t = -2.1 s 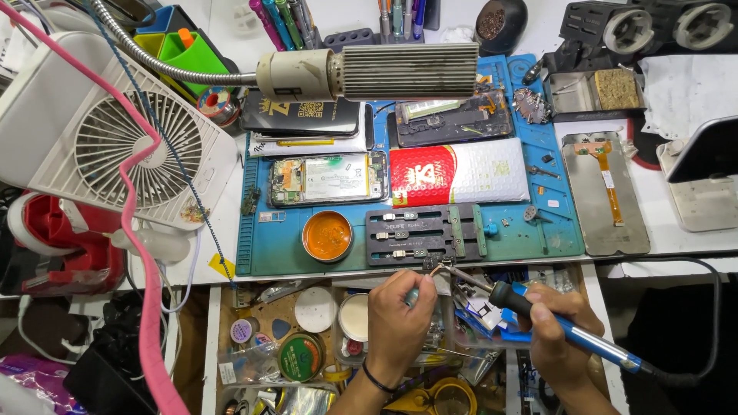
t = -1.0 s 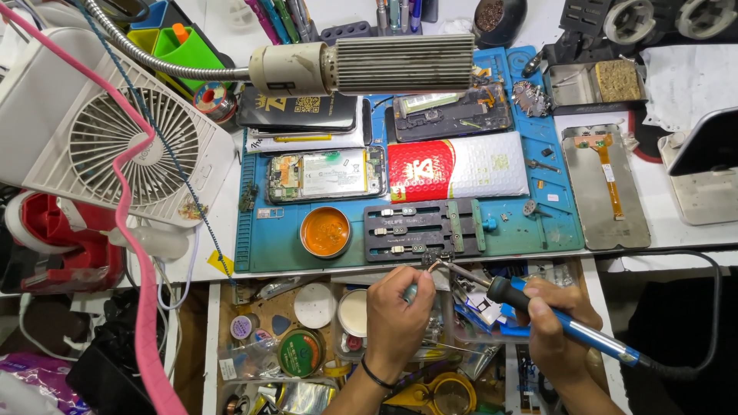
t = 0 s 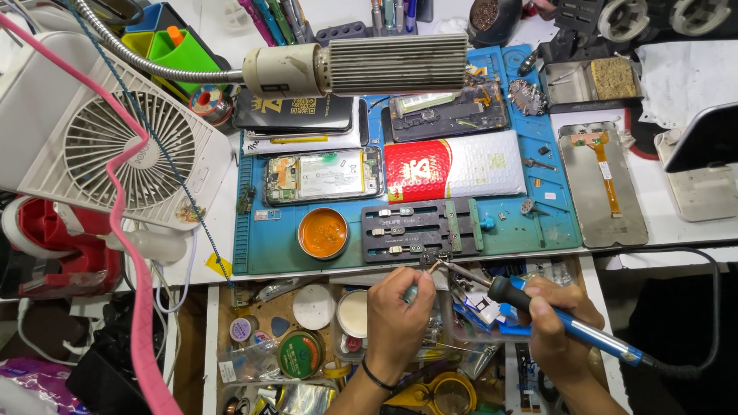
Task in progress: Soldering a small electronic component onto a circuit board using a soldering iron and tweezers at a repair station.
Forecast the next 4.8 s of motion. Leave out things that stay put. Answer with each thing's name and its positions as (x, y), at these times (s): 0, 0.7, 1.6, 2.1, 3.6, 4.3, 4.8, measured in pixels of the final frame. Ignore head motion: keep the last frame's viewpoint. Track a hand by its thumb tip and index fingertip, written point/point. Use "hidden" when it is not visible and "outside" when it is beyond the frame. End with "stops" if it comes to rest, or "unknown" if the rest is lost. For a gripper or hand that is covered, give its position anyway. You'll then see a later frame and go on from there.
right hand: (537, 302)/(533, 301) (529, 307)/(527, 309) (539, 305)/(537, 304) (537, 302)/(534, 301) (536, 303)/(534, 305) (550, 310)/(547, 313) (538, 305)/(535, 303)

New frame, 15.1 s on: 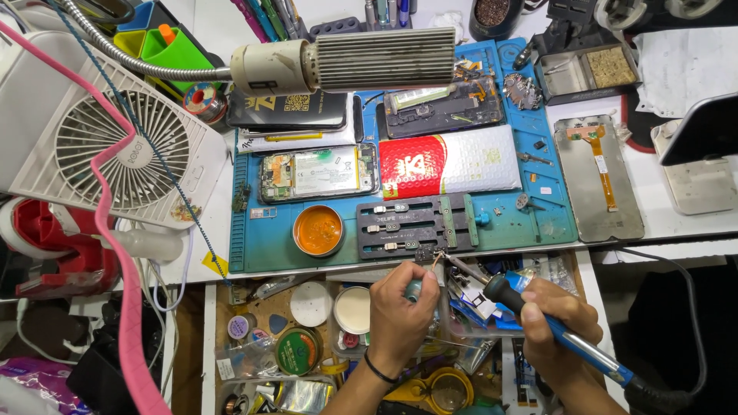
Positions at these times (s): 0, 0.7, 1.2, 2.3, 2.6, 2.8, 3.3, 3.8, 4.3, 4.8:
teal spool of copper desoldering wick: (413, 288) (404, 290) (406, 291) (397, 292) (396, 293) (396, 293) (396, 296) (397, 296) stops
left hand: (431, 273)/(427, 295) (422, 274)/(420, 296) (423, 276)/(421, 296) (416, 271)/(414, 290) (415, 272)/(413, 292) (414, 272)/(412, 292) (414, 275)/(412, 293) (414, 277)/(412, 294) stops

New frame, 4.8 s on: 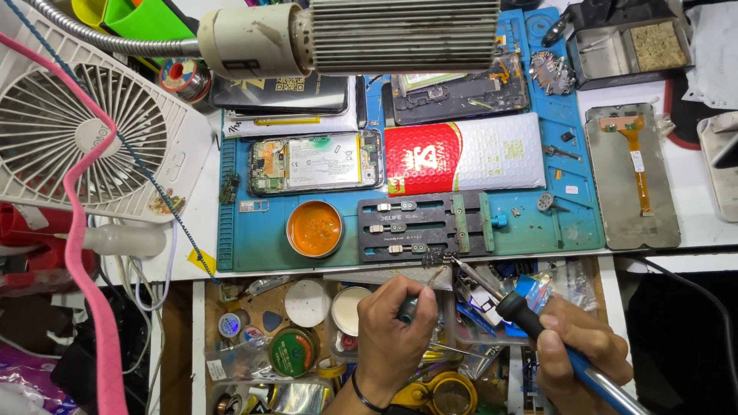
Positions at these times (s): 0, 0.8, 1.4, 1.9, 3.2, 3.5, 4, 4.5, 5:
blue and black soldering iron: (550, 340) (555, 345) (549, 343) (549, 343) (555, 350) (562, 350) (555, 348) (551, 344) (573, 353)
teal spool of copper desoldering wick: (407, 308) (416, 297) stops
left hand: (427, 289)/(423, 310) (436, 280)/(433, 304) stops
right hand: (544, 331)/(544, 335) (544, 337)/(553, 345) (543, 336)/(545, 335) (541, 333)/(544, 335) (546, 341)/(548, 343) (560, 338)/(560, 347) (544, 338)/(552, 341) (544, 332)/(547, 334) (572, 340)/(575, 343)

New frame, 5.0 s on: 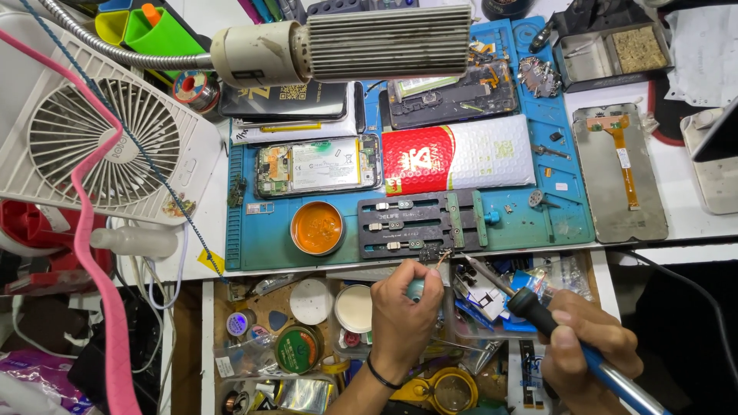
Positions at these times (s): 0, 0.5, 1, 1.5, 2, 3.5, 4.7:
blue and black soldering iron: (563, 338) (543, 331) stops
right hand: (561, 324)/(565, 328) (534, 324)/(534, 321) (537, 321)/(538, 319) stops

